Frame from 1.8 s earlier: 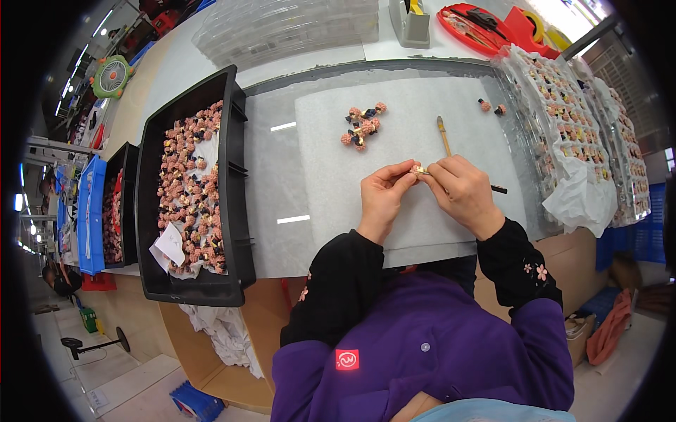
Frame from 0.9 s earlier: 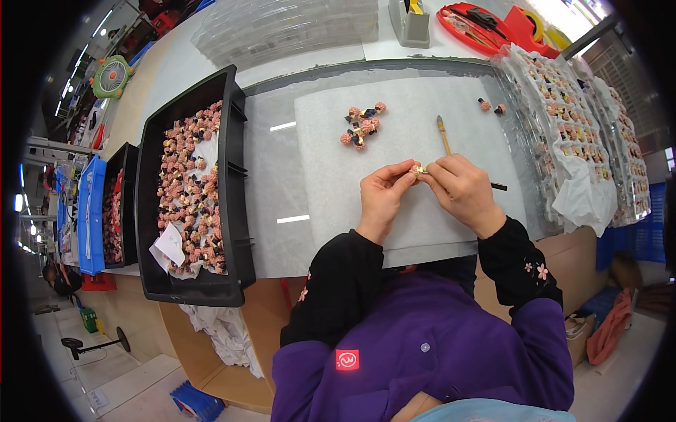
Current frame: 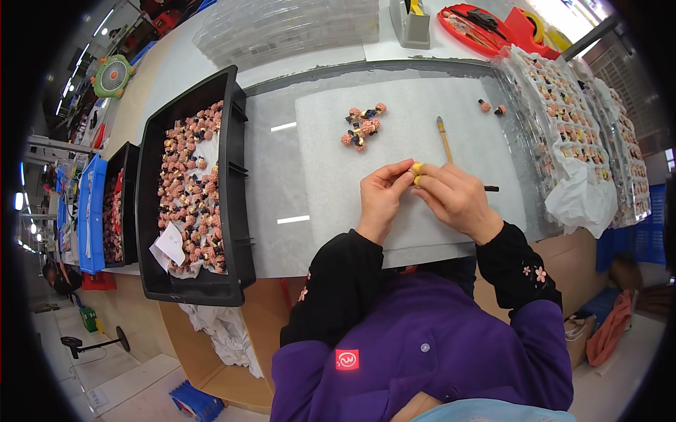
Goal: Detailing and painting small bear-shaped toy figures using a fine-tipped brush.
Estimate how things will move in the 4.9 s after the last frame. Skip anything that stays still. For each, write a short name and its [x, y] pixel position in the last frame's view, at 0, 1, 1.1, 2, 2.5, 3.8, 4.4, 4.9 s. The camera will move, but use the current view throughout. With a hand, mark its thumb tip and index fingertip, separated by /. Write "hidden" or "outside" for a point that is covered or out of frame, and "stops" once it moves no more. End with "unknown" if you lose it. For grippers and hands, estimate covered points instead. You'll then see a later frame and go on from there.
small pink and black toy figure: [414, 173] [416, 171] [422, 171] [493, 119] stops
small pink and black toy figure: [359, 142] [359, 142] [359, 142] [359, 142] [354, 140] [401, 159] [411, 172] [412, 176]
black craft knife: [465, 185] [494, 170] [494, 170] [494, 170] [494, 170] [485, 170] [467, 179] [467, 181]
left hand: [410, 173]/[412, 161] [404, 169]/[411, 155] [407, 170]/[412, 156] [397, 164]/[402, 160] [365, 148]/[344, 133] [402, 166]/[400, 146] [419, 182]/[416, 159] [419, 188]/[416, 163]
right hand: [421, 187]/[425, 181] [421, 181]/[424, 165] [422, 180]/[424, 166] [425, 133]/[426, 118] [406, 158]/[402, 149] [482, 175]/[485, 161] [451, 173]/[451, 160] [429, 182]/[432, 169]

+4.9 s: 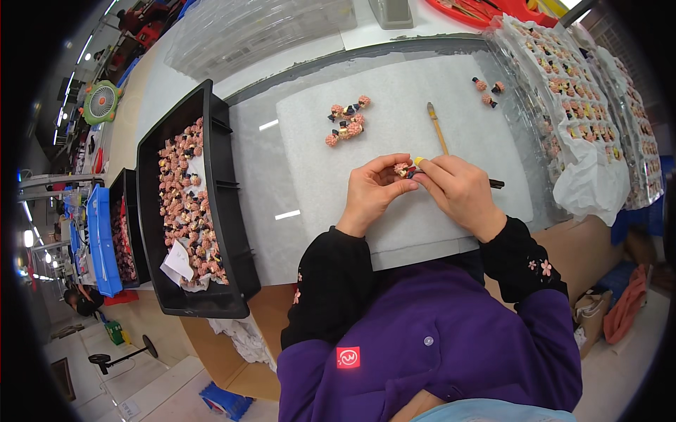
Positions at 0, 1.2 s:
black craft knife: [462, 177] [416, 177]
left hand: [414, 184]/[408, 156] [404, 167]/[405, 161]

